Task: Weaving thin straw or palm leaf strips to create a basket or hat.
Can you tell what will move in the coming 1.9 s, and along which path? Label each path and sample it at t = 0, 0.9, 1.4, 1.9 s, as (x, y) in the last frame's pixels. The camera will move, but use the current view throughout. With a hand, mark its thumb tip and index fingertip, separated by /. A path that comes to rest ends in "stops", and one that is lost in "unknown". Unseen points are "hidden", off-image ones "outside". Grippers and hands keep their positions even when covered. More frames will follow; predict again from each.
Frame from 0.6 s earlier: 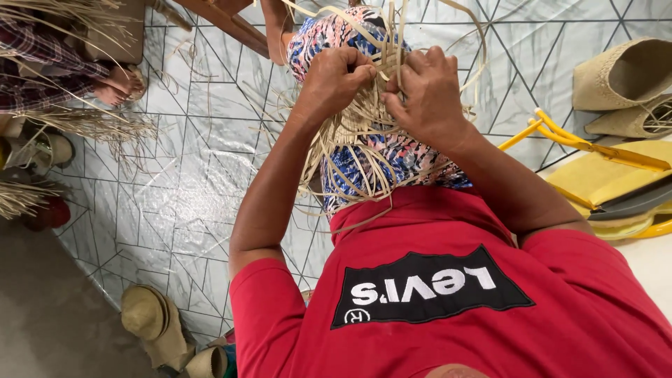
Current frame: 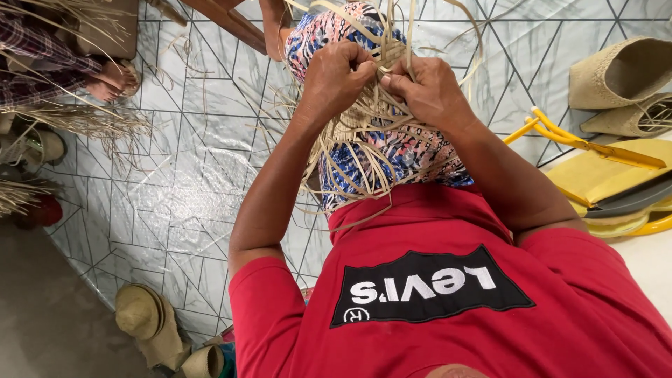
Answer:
left hand: (368, 66)/(363, 78) (367, 76)/(361, 80) stops

